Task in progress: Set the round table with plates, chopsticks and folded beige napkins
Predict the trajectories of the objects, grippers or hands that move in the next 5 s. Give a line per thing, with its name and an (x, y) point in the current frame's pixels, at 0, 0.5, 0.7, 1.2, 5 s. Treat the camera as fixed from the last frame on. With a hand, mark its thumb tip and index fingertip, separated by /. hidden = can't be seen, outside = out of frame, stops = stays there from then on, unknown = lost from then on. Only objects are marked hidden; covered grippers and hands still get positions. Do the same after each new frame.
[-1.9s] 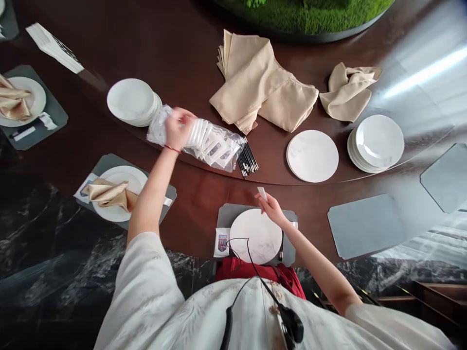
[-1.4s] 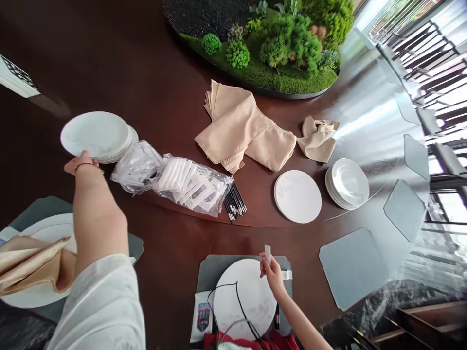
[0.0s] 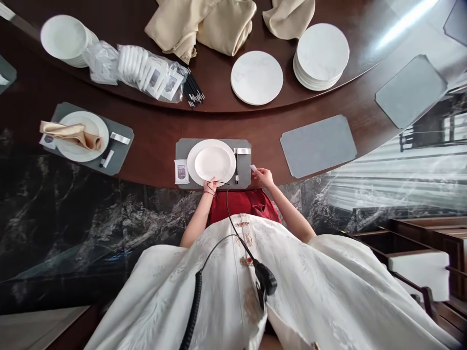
small white plate: (212, 162) (212, 163) (211, 163) (210, 163) (176, 223)
small white packet: (254, 169) (244, 168) (242, 168) (239, 170) (205, 218)
left hand: (218, 176)/(215, 175) (215, 177)/(212, 180) (214, 176)/(213, 181) (208, 178)/(212, 182) (122, 153)/(140, 127)
right hand: (256, 171)/(254, 171) (247, 173)/(241, 171) (245, 169)/(245, 165) (240, 170)/(241, 169) unknown

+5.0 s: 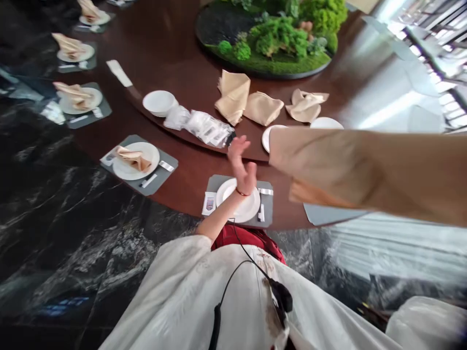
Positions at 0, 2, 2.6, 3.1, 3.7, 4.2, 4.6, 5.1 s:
beige cloth napkin: hidden outside (324, 181) (302, 194) (299, 192) (300, 193) (301, 191) (310, 188)
left hand: (254, 167)/(250, 152) (368, 130)/(350, 130) (278, 222)/(278, 222) (279, 243)/(273, 236) (297, 228)/(293, 219) (300, 225)/(291, 216) (294, 222)/(291, 217) (279, 224)/(279, 224)

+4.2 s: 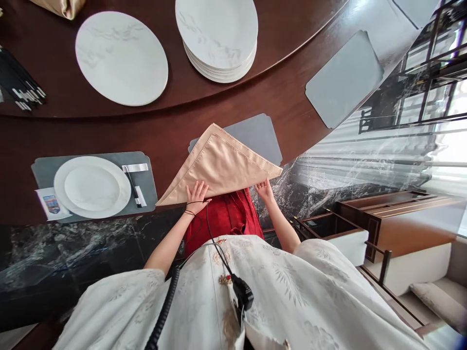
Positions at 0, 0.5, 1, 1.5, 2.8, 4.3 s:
beige cloth napkin: (219, 167) (219, 164) (215, 162) (213, 163) (223, 158) (196, 141)
left hand: (210, 198)/(208, 186) (206, 192)/(208, 186) (176, 189)/(179, 188) (155, 159)/(156, 153) (186, 156)/(185, 156) (203, 178)/(201, 176)
right hand: (266, 177)/(263, 178) (268, 173)/(270, 175) (270, 177)/(269, 171) (275, 129)/(280, 123) (261, 133)/(261, 133) (208, 176)/(205, 175)

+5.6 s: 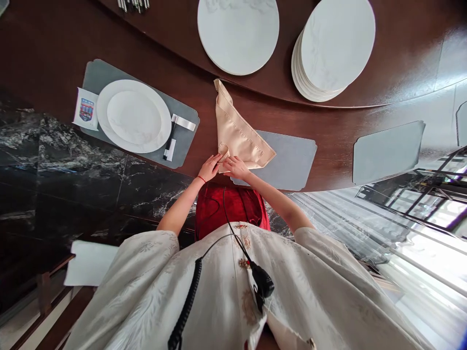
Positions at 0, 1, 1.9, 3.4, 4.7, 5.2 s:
beige cloth napkin: (238, 138) (238, 129) (239, 127) (234, 134) (259, 122) (269, 155)
left hand: (219, 165)/(222, 155) (220, 151)/(218, 149) (221, 150)/(217, 141) (220, 143)/(217, 138) (243, 123)/(242, 119) unknown
right hand: (224, 171)/(223, 165) (227, 162)/(223, 156) (226, 148)/(221, 144) (222, 140)/(220, 136) (257, 134)/(255, 122) (251, 178)/(241, 177)

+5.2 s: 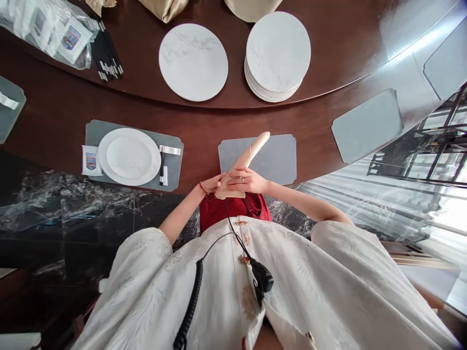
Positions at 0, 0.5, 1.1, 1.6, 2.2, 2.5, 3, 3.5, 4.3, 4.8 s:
beige cloth napkin: (243, 163) (231, 177) (234, 185) (249, 193) (272, 198) (266, 192) (156, 188) (52, 155) (64, 155) (71, 155)
right hand: (235, 187)/(227, 189) (239, 189)/(241, 191) (244, 189)/(248, 184) (248, 207)/(245, 204) (257, 217)/(258, 217) (262, 206)/(256, 204) (170, 181)/(163, 169) (121, 161)/(108, 145) (201, 145)/(203, 127) (205, 147)/(207, 136)

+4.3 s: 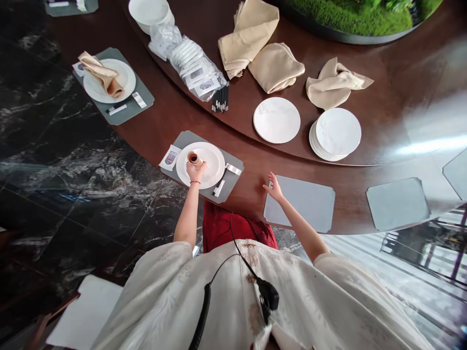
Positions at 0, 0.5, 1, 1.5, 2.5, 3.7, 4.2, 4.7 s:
beige cloth napkin: (196, 162) (196, 162) (207, 149) stops
large white marbled plate: (339, 131) (339, 131) (339, 131) (328, 141) (283, 202) (280, 197) (280, 197) (288, 203)
gray placemat: (300, 204) (300, 204) (300, 204) (300, 204) (300, 204) (284, 198) (282, 198) (288, 203)
right hand: (264, 185)/(270, 172) (265, 188)/(269, 179) (289, 179)/(291, 174) (335, 162)/(332, 165) (305, 209)/(307, 209) (314, 212)/(317, 212) unknown

